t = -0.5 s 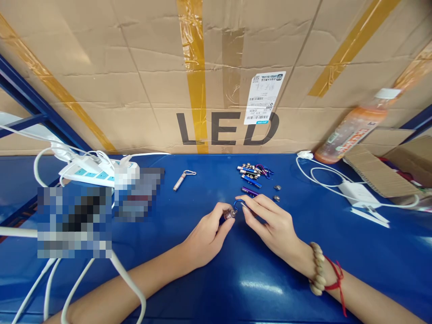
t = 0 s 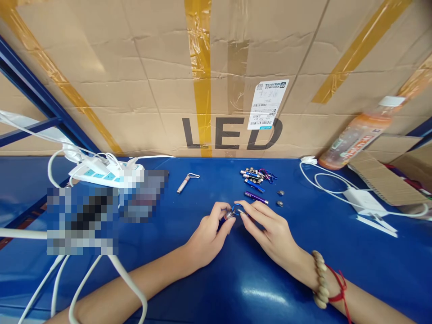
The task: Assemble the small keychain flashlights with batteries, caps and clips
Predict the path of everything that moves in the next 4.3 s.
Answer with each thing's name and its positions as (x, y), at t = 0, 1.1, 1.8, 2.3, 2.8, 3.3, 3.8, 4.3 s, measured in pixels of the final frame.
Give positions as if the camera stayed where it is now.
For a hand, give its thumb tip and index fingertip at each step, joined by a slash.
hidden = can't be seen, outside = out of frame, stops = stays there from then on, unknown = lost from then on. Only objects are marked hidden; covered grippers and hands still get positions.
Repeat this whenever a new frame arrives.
flashlight cap with keychain clip: (233, 211) (193, 177) (204, 170) (204, 170) (199, 171) (209, 176) (207, 189) (203, 190)
left hand: (232, 218)/(232, 214) (194, 189)/(194, 183) (222, 210)/(225, 208) (204, 213)/(206, 209) (151, 235)/(161, 228) (199, 191)/(205, 190) (203, 183)/(204, 193) (200, 187)/(199, 203)
right hand: (244, 218)/(235, 206) (243, 221)/(231, 216) (252, 210)/(244, 203) (240, 204)/(234, 197) (203, 173)/(204, 176) (215, 178)/(214, 181) (214, 191)/(213, 192) (207, 197)/(203, 194)

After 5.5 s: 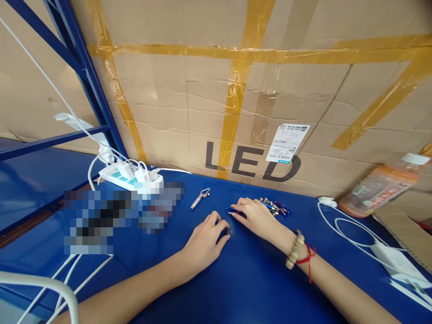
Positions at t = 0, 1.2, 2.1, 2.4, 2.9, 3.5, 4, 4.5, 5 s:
blue flashlight body: hidden (208, 215) (210, 214) (227, 228) (228, 230) (218, 221) (215, 218) (215, 221) (217, 223)
tiny button battery: hidden hidden hidden (208, 200) (219, 195) (234, 189) (221, 213) (220, 214) hidden
left hand: (226, 234)/(229, 233) (218, 214)/(219, 204) (217, 212)/(221, 202) (232, 231)/(237, 227) (233, 235)/(238, 229) (225, 221)/(229, 215) (225, 220)/(223, 214) stops
right hand: (232, 212)/(230, 209) (218, 199)/(215, 190) (218, 212)/(208, 197) (221, 200)/(215, 193) (214, 208)/(211, 208) (235, 191)/(231, 190) (220, 215)/(221, 215) (223, 217)/(223, 219) (222, 205)/(221, 206)

